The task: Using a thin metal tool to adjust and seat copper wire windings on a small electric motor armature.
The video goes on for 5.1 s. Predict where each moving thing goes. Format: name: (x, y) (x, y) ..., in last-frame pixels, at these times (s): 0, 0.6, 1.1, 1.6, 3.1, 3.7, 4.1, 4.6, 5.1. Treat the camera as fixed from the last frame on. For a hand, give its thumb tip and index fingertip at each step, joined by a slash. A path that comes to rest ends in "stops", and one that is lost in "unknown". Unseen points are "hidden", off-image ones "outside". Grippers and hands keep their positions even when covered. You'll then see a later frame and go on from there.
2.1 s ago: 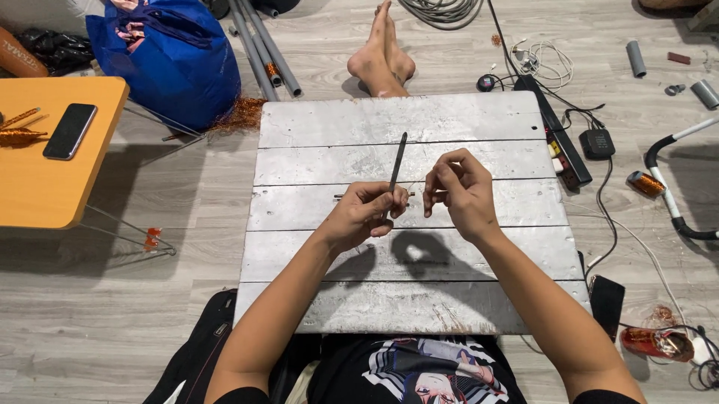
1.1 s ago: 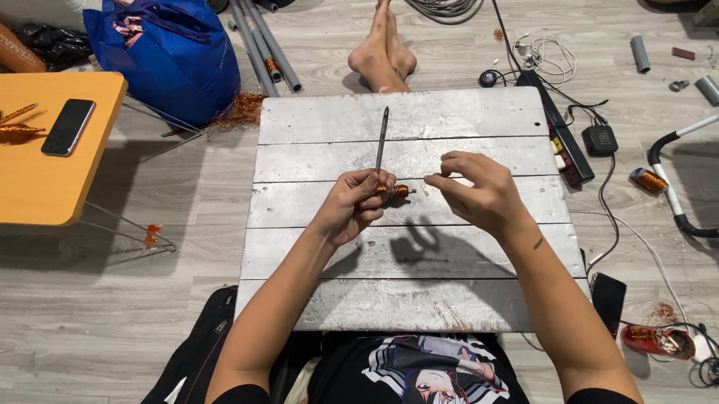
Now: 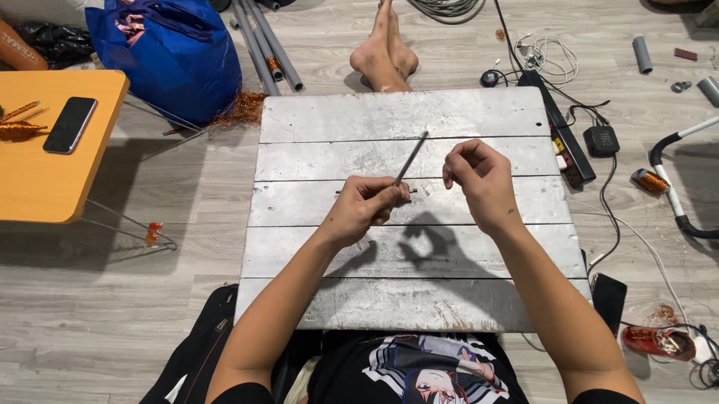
thin metal screwdriver shaft: (404, 169) (408, 177) (404, 174) (397, 166) (375, 143) (339, 125) (403, 180) (409, 186) (410, 201)
left hand: (401, 187)/(407, 195) (401, 195)/(409, 203) (397, 191)/(408, 196) (392, 182)/(402, 184) (377, 164)/(391, 167) (341, 146)/(352, 148) (394, 192)/(401, 188) (392, 197)/(401, 199) (393, 205)/(392, 209)
right hand: (449, 158)/(449, 156) (454, 165)/(457, 158) (461, 169)/(454, 171) (452, 202)/(457, 213) (506, 226)/(510, 188) (608, 260)/(597, 255) (547, 299)/(572, 254) (409, 213)/(406, 208) (433, 213)/(414, 204)

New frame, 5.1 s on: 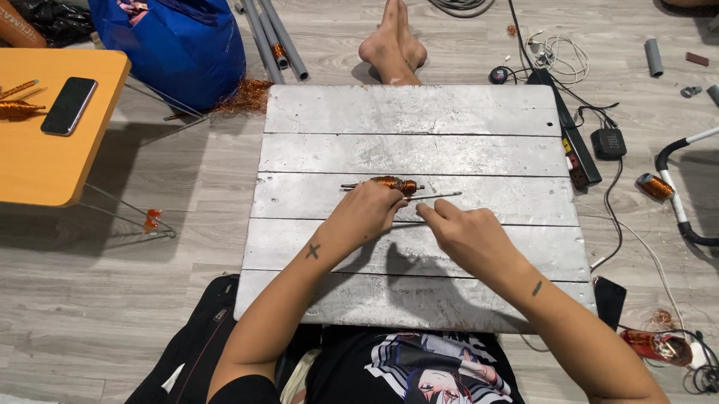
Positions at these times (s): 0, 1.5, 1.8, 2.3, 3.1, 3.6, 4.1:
thin metal screwdriver shaft: (418, 199) (446, 225) (434, 201) (450, 223) (446, 217) (438, 211) (433, 193)
thin copper wire strand: hidden (436, 219) (421, 199) (436, 216) (432, 213) (427, 205) (417, 192)
left hand: (400, 201)/(399, 205) (418, 207)/(425, 213) (403, 188)/(412, 194) (421, 204)/(426, 213) (418, 200)/(425, 211) (406, 200)/(417, 201) (403, 186)/(409, 191)
right hand: (441, 212)/(422, 202) (460, 180)/(448, 184) (423, 249)/(411, 250) (452, 192)/(438, 189) (441, 223)/(424, 216) (482, 209)/(471, 197) (426, 261)/(412, 259)

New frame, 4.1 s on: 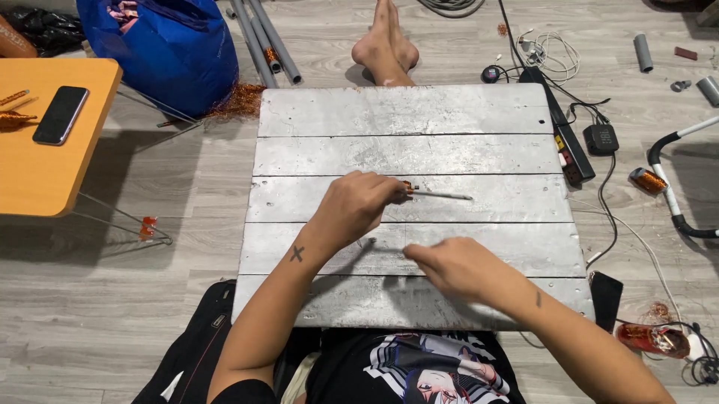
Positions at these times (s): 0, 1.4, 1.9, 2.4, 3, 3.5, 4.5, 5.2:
thin metal screwdriver shaft: (425, 193) (448, 224) (439, 224) (407, 170) (439, 224) (398, 161) (412, 170) (434, 202)
thin copper wire strand: (409, 193) (428, 218) (426, 217) (393, 173) (428, 218) (386, 163) (397, 173) hidden
left hand: (395, 188)/(401, 192) (409, 206)/(420, 215) (404, 205)/(418, 214) (381, 177)/(388, 174) (415, 208)/(420, 214) (373, 169)/(381, 166) (384, 178)/(394, 174) (407, 197)/(416, 198)
right hand: (421, 261)/(407, 259) (428, 267)/(397, 247) (470, 158)/(457, 159) (416, 245)/(416, 250) (467, 159)/(454, 163) (415, 230)/(410, 230) (414, 233)/(409, 228) (448, 206)/(430, 187)

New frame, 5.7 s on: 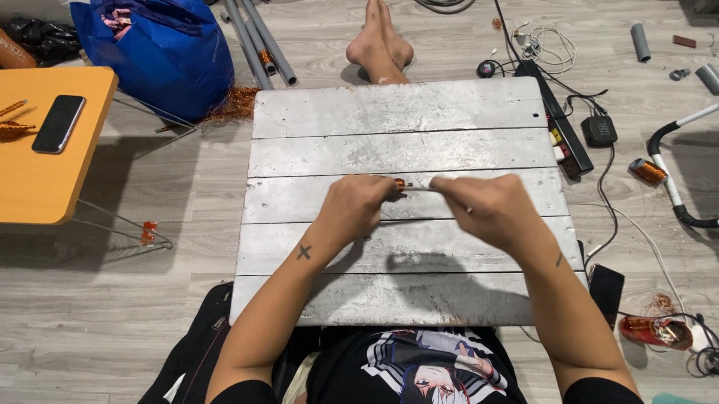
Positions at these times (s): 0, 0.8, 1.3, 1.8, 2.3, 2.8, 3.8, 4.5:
thin metal screwdriver shaft: (417, 189) (386, 152) (424, 209) (409, 181) (433, 213) (409, 170) (420, 182) (421, 208)
thin copper wire strand: hidden (374, 157) (411, 204) (395, 183) (418, 209) (392, 174) hidden (410, 204)
left hand: (384, 189)/(392, 192) (366, 164)/(369, 162) (398, 199)/(404, 205) (379, 187)/(388, 184) (405, 206)/(410, 210) (385, 179)/(389, 177) (390, 186)/(397, 184) (396, 200)/(404, 204)
right hand: (451, 187)/(431, 185) (416, 228)/(404, 225) (452, 139)/(440, 140) (425, 247)/(405, 238) (443, 144)/(433, 146) (418, 241)/(413, 238) (426, 203)/(404, 198) (445, 147)/(430, 144)

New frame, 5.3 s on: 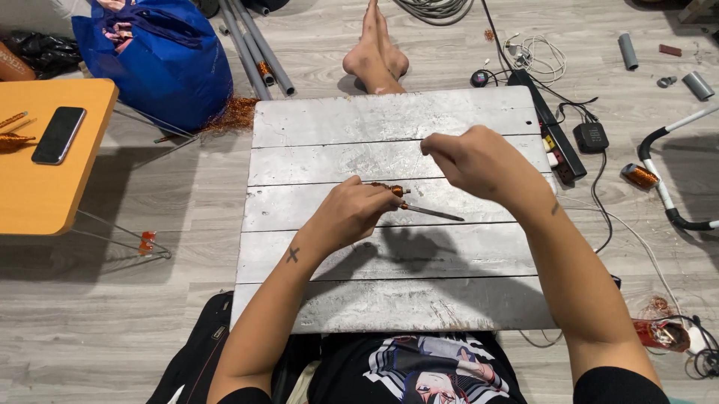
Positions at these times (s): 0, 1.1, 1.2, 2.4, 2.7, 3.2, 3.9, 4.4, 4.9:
thin metal screwdriver shaft: (417, 210) (422, 216) (420, 206) (409, 188) (434, 226) (413, 185) (416, 191) (418, 199) (409, 180)
thin copper wire strand: (404, 205) (408, 211) (403, 203) (396, 190) (423, 221) (399, 188) (401, 190) hidden hidden
left hand: (392, 200)/(398, 206) (395, 206)/(399, 211) (394, 201)/(399, 202) (382, 191)/(390, 190) (409, 213)/(414, 220) (385, 190)/(396, 188) (395, 192)/(399, 191) (394, 194)/(400, 197) (392, 186)/(397, 182)
right hand: (436, 150)/(432, 151) (436, 167)/(423, 165) (426, 208)/(405, 199) (421, 238)/(403, 238) (448, 189)/(438, 188) (424, 225)/(406, 221) (414, 206)/(405, 209) (444, 175)/(425, 169) (416, 205)/(402, 212)

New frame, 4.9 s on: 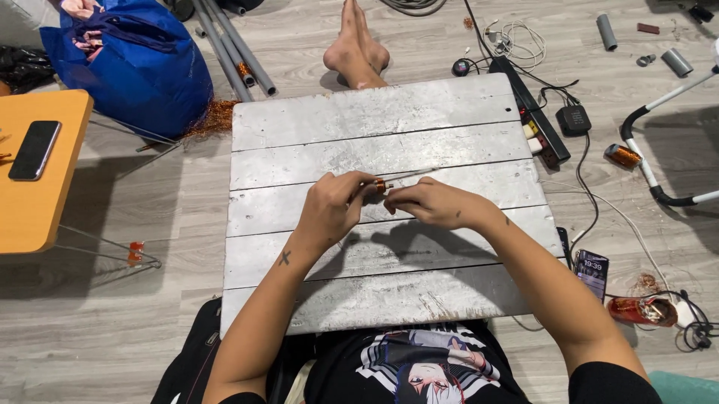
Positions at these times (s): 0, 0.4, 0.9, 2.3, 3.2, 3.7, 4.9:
thin metal screwdriver shaft: (388, 178) (384, 175) (397, 193) (383, 166) (384, 169) (380, 161) (374, 170)
left hand: (371, 185)/(376, 181) (368, 184)/(371, 180) (376, 197)/(383, 194) (367, 178)/(370, 176) (375, 182)/(374, 180) (368, 173)/(382, 171) (381, 184)/(382, 181)
right hand: (398, 203)/(384, 210) (405, 196)/(381, 192) (413, 169)/(392, 165) (394, 196)/(385, 205) (392, 191)/(389, 199) (393, 195)/(387, 199) (405, 174)/(401, 153)

